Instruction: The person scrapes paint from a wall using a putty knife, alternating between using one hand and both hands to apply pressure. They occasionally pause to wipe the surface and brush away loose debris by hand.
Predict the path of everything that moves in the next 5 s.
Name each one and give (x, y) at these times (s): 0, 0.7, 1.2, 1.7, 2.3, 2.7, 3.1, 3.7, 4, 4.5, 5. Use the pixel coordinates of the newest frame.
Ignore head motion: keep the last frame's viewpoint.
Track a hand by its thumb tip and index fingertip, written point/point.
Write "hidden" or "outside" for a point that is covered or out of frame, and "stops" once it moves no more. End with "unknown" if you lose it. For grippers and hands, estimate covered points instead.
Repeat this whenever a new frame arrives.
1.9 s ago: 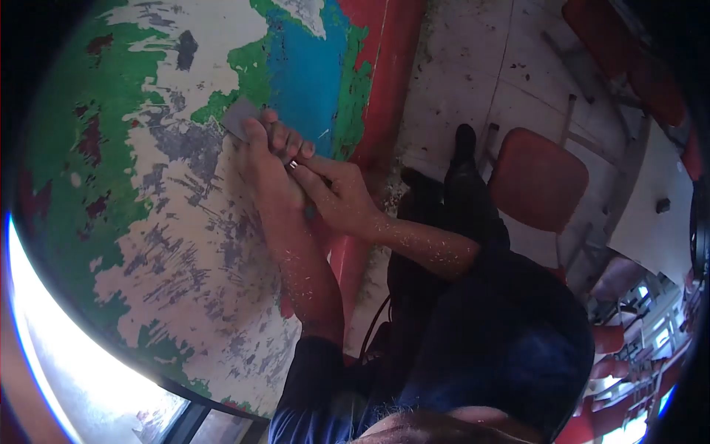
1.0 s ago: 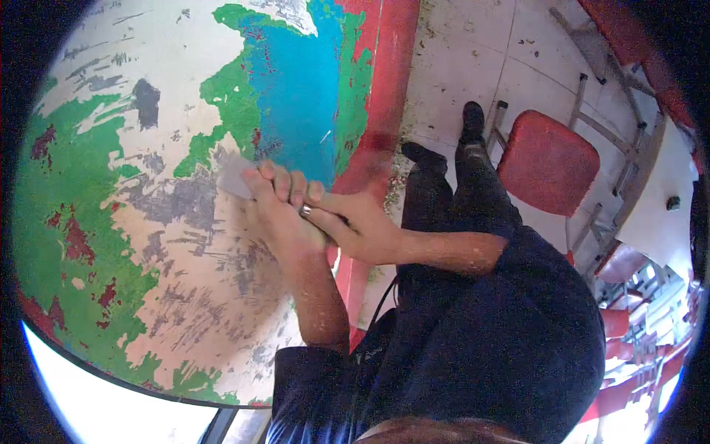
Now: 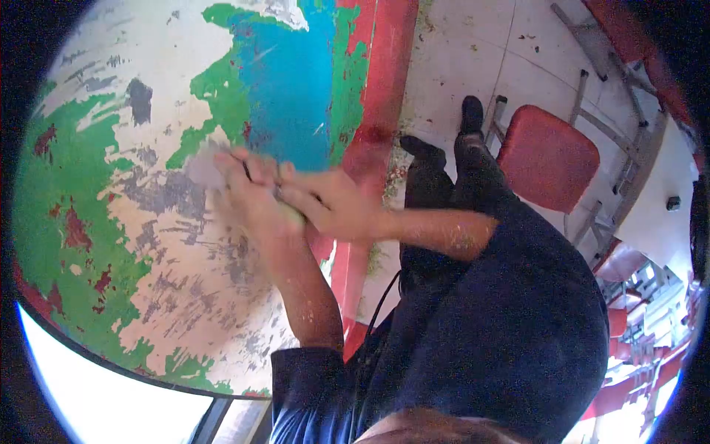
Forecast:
metal putty knife with green handle: (244, 179) (256, 140) (274, 135) (277, 142) (264, 132) (256, 120) (279, 138) (270, 167) (252, 164) stops
left hand: (224, 163)/(248, 164) (239, 115)/(267, 121) (249, 106)/(276, 112) (252, 107)/(279, 115) (242, 103)/(272, 112) (241, 102)/(274, 113) (257, 111)/(285, 124) (246, 140)/(277, 153) (225, 146)/(258, 152) (225, 138)/(255, 146) (222, 141)/(249, 147)
right hand: (289, 192)/(285, 190) (303, 167)/(298, 158) (308, 159)/(301, 150) (314, 160)/(302, 147) (307, 156)/(300, 148) (295, 146)/(294, 135) (320, 160)/(315, 154) (308, 188)/(303, 183) (295, 182)/(297, 182) (293, 177)/(295, 178) (291, 180)/(288, 179)

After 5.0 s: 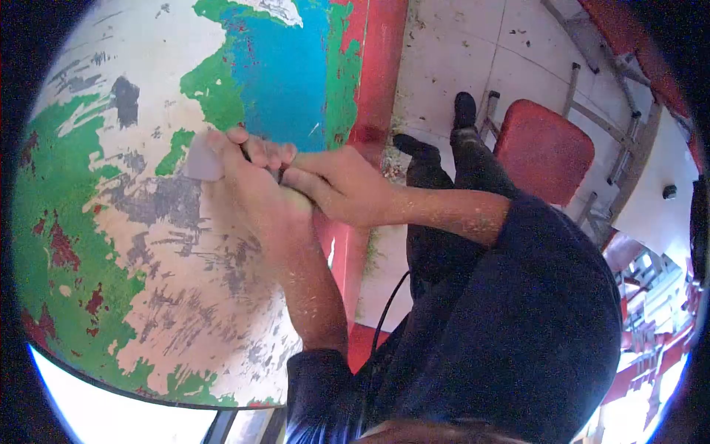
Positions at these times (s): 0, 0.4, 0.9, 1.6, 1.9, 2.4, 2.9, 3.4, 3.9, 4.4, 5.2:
metal putty knife with green handle: (246, 164) (261, 170) (260, 152) (230, 113) (217, 118) (239, 135) (250, 152) (241, 151) (236, 158) (216, 163) (241, 142)
left hand: (216, 143)/(244, 148) (225, 136)/(252, 146) (223, 117)/(259, 124) (203, 85)/(244, 103) (194, 97)/(237, 113) (209, 104)/(248, 121) (208, 111)/(246, 135) (201, 114)/(240, 134) (193, 128)/(228, 142) (176, 139)/(211, 149) (210, 108)/(244, 126)
right hand: (291, 182)/(288, 182) (292, 178)/(294, 177) (297, 163)/(297, 166) (281, 142)/(279, 140) (276, 152)/(263, 139) (289, 155)/(278, 149) (297, 167)/(294, 159) (288, 173)/(287, 167) (290, 180)/(286, 173) (266, 184)/(257, 173) (284, 157)/(288, 151)

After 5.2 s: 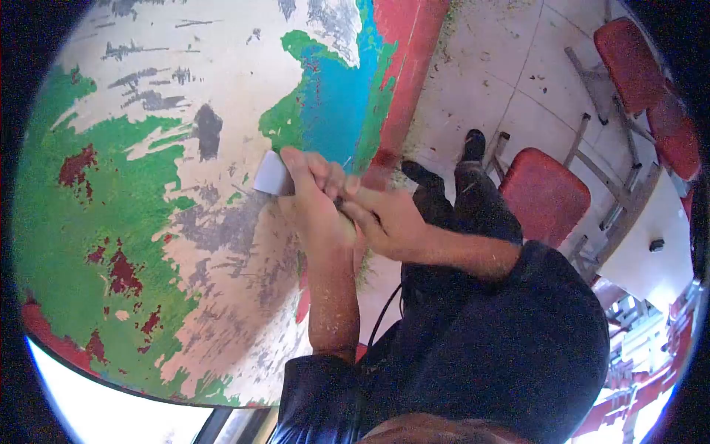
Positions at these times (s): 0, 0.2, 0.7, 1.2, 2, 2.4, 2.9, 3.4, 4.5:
metal putty knife with green handle: (308, 186) (310, 190) (293, 180) (285, 188) (298, 200) (280, 213) (281, 178) (309, 180) (587, 223)
left hand: (285, 151)/(317, 176) (283, 156)/(313, 177) (268, 141)/(303, 166) (259, 163)/(299, 187) (276, 171)/(301, 192) (242, 173)/(280, 197) (265, 152)/(299, 173) (294, 148)/(320, 171) (219, 288)/(151, 318)
right hand: (344, 206)/(343, 198) (349, 213)/(345, 205) (333, 201)/(321, 183) (334, 212)/(323, 199) (341, 222)/(334, 217) (328, 231)/(316, 221) (333, 204)/(324, 196) (347, 201)/(338, 192) (588, 225)/(582, 218)

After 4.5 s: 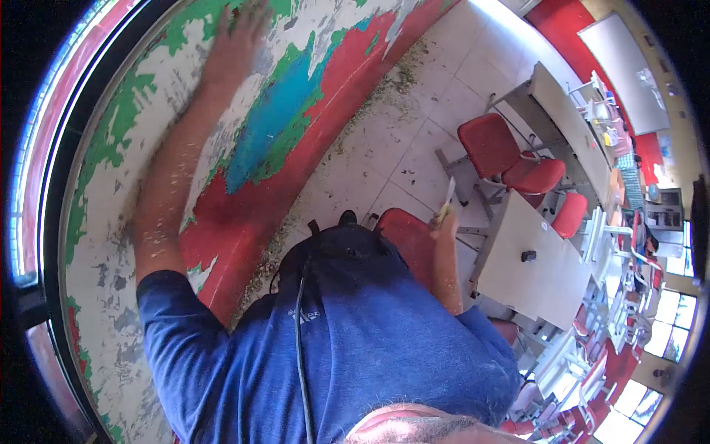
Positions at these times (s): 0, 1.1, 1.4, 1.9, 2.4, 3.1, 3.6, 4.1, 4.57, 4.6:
metal putty knife with green handle: (446, 205) (376, 262) (387, 280) (379, 284) (366, 265) (219, 290) (210, 290) (216, 286) (212, 293) (212, 292)
left hand: (257, 46)/(269, 6) (217, 276)/(211, 262) (230, 284)/(228, 280) (230, 223)/(231, 208) (253, 227)/(252, 218) (215, 275)/(227, 276) (211, 283)/(217, 287) (219, 276)/(223, 284) (215, 282)/(218, 287) (213, 283)/(217, 288)
right hand: (447, 206)/(441, 203) (377, 253)/(372, 263) (391, 277)/(384, 284) (380, 286)/(373, 288) (367, 272)/(365, 263) (222, 311)/(225, 293) (212, 306)/(214, 296) (222, 301)/(221, 293) (219, 303)/(216, 301) (218, 303)/(215, 300)

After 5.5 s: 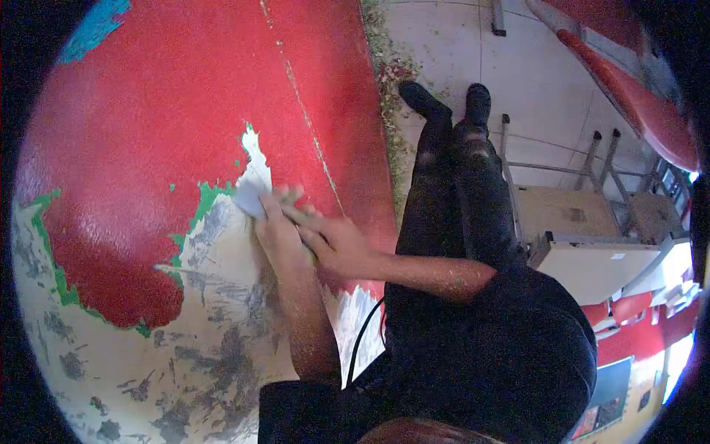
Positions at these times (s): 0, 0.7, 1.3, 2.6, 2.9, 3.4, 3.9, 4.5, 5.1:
metal putty knife with green handle: (275, 210) (280, 204) (285, 209) (278, 213) (280, 219) (267, 206) (266, 179) (277, 161) (276, 159)
left hand: (261, 194)/(285, 194) (265, 184)/(280, 181) (267, 193)/(285, 193) (263, 188)/(278, 195) (261, 193)/(280, 197) (258, 184)/(284, 195) (264, 167)/(285, 186) (270, 141)/(289, 156) (273, 140)/(292, 160)
right hand: (310, 245)/(295, 218) (320, 240)/(305, 212) (310, 232)/(294, 211) (314, 228)/(306, 226) (314, 232)/(304, 232) (303, 218)/(297, 219) (304, 205)/(316, 223) (312, 192)/(308, 191) (308, 179)/(308, 183)

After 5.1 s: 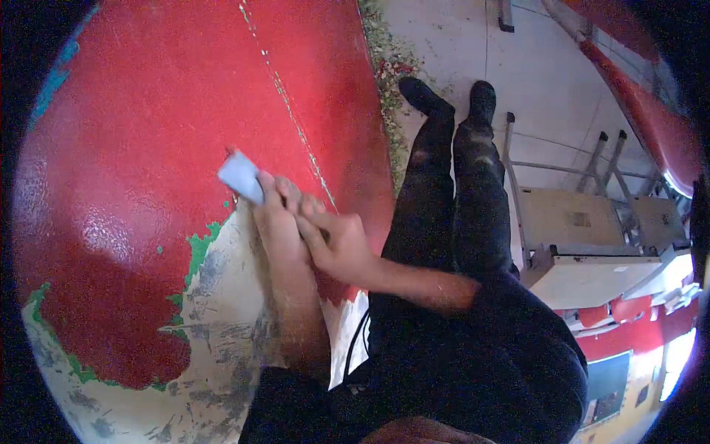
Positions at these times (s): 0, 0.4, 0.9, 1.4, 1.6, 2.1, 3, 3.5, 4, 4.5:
metal putty knife with green handle: (268, 198) (288, 233) (282, 231) (283, 226) (277, 219) (292, 229) (291, 218) (292, 228) (262, 210) (280, 205)
left hand: (263, 175)/(286, 197) (276, 209)/(297, 227) (275, 207)/(291, 225) (267, 201)/(288, 220) (260, 196)/(285, 214) (277, 200)/(299, 215) (277, 194)/(303, 209) (278, 204)/(302, 220) (236, 195)/(270, 208) (267, 183)/(293, 190)
right hand: (304, 220)/(305, 220) (319, 244)/(330, 259) (313, 235)/(321, 248) (317, 237)/(333, 248) (311, 234)/(319, 246) (322, 243)/(330, 249) (323, 235)/(326, 240) (318, 235)/(331, 243) (304, 221)/(303, 225) (315, 224)/(315, 226)

